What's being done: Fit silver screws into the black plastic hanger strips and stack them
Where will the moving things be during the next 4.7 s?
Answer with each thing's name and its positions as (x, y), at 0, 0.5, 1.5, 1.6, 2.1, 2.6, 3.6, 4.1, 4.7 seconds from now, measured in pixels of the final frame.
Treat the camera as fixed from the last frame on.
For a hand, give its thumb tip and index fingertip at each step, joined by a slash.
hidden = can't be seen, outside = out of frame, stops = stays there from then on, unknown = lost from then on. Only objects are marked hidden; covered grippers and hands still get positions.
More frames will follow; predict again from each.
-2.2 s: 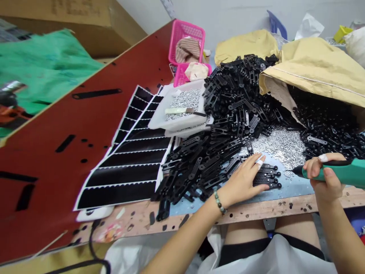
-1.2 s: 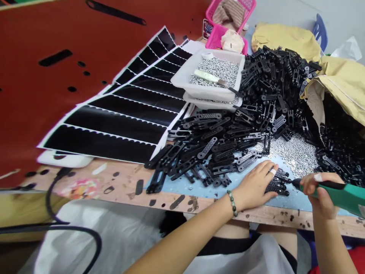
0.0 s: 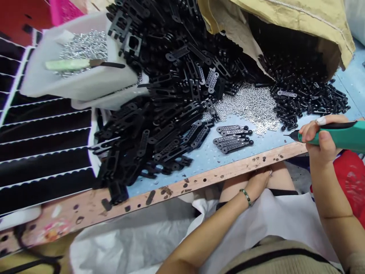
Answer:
teal electric screwdriver: (339, 135) (329, 136) (240, 127) (242, 125) (248, 125) (249, 123) (220, 122) (228, 115) (222, 139)
left hand: (269, 175)/(271, 176) (251, 150)/(240, 122) (240, 153)/(234, 130) (240, 152)/(236, 131) (241, 139)/(241, 135) (243, 135)/(241, 136) (238, 153)/(227, 128) stops
right hand: (320, 133)/(318, 128) (322, 132)/(323, 123) (231, 131)/(229, 123) (233, 128)/(231, 121) (239, 129)/(236, 121) (238, 128)/(234, 120) (214, 131)/(210, 122) (202, 135)/(207, 127) (211, 145)/(209, 139)

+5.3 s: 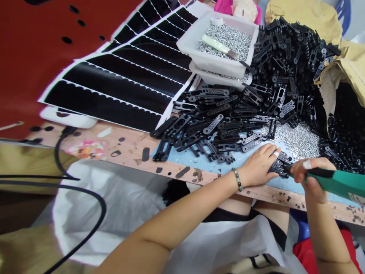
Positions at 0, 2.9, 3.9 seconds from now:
teal electric screwdriver: (338, 183) hidden outside
sheet of black stickers on white backing: (234, 240) hidden (269, 232)
right hand: (310, 181)/(308, 172) (348, 246)/(349, 199) (302, 218)/(303, 219)

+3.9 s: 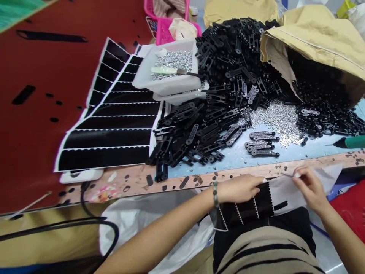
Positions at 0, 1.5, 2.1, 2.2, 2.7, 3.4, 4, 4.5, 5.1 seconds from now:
sheet of black stickers on white backing: (265, 198) (250, 192) (250, 192) (250, 192) (250, 192) (280, 194) (290, 191) (261, 194) (261, 194)
black sticker strip: (288, 175) (260, 154) (260, 154) (259, 153) (263, 151) (263, 151) (263, 151) (263, 151) hidden
black sticker strip: (281, 205) (281, 205) (281, 205) (281, 205) (281, 205) (300, 197) (318, 188) (269, 169) (253, 151)
left hand: (261, 193)/(265, 193) (250, 168)/(256, 156) (249, 169)/(256, 157) (249, 168)/(256, 157) (250, 166)/(256, 153) (287, 174)/(289, 172) (295, 175)/(295, 173) (264, 170)/(275, 157) (247, 166)/(252, 155)
right hand: (292, 176)/(293, 176) (262, 149)/(264, 151) (262, 149)/(263, 153) (262, 150)/(263, 153) (269, 163)/(273, 153) (300, 200)/(305, 186) (321, 191)/(314, 189) (273, 173)/(272, 169) (256, 148)/(258, 148)

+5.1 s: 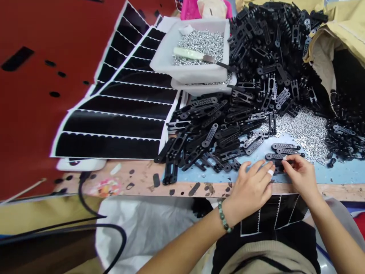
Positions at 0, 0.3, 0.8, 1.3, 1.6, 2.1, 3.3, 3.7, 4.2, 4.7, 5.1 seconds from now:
black sticker strip: hidden hidden hidden hidden hidden hidden (311, 195) (289, 166) (285, 150) (286, 150) (283, 149)
black sticker strip: hidden hidden hidden hidden hidden hidden (305, 193) (273, 170) (272, 161) (274, 159) (263, 151)
left hand: (272, 182)/(277, 170) (271, 183)/(277, 170) (275, 181)/(279, 166) (268, 172)/(272, 158) (268, 172)/(274, 161) (269, 169)/(276, 158) (316, 207)/(317, 193) (284, 172)/(290, 156) (273, 160)/(281, 152) (277, 158)/(283, 151) (271, 149)/(278, 138)
right hand: (283, 162)/(284, 161) (283, 162)/(284, 163) (284, 161)/(289, 158) (287, 156)/(285, 155) (281, 153)/(279, 156) (286, 158)/(287, 151) (317, 197)/(323, 182) (301, 173)/(302, 173) (292, 147)/(290, 150) (290, 148)/(295, 147) (290, 148)/(288, 144)

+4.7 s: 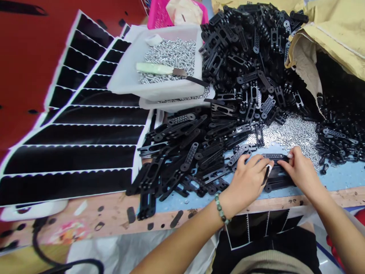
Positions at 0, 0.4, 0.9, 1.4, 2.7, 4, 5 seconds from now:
small batch of black plastic hanger strips: (277, 171) (277, 171) (277, 171) (277, 171) (281, 170) (284, 172) (288, 179)
black sticker strip: (266, 175) (252, 170) (260, 177) (263, 179) hidden hidden hidden
left hand: (269, 175)/(275, 166) (261, 167)/(268, 154) (257, 174)/(268, 162) (269, 178)/(272, 157) (283, 184)/(281, 158) (273, 165)/(271, 162) (292, 185)/(282, 162)
right hand: (282, 160)/(287, 158) (281, 163)/(279, 159) (276, 155)/(274, 157) (284, 161)/(288, 147) (312, 172)/(308, 170) (301, 152)/(294, 147) (290, 182)/(292, 171)

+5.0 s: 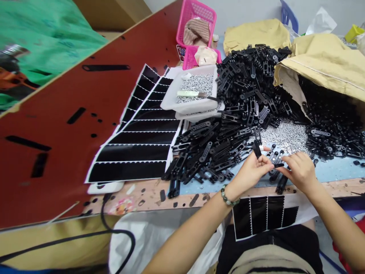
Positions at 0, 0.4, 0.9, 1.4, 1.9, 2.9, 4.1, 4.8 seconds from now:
left hand: (276, 167)/(270, 152) (274, 163)/(271, 146) (269, 155)/(272, 150) (267, 158)/(269, 145) (266, 194)/(271, 181) (267, 188)/(273, 176) (266, 186)/(269, 172) (268, 181)/(268, 167)
right hand: (278, 169)/(280, 161) (289, 162)/(287, 160) (294, 183)/(284, 180) (283, 175)/(275, 168) (281, 168)/(281, 169) (283, 170)/(288, 162) (273, 164)/(276, 158) (273, 160)/(274, 162)

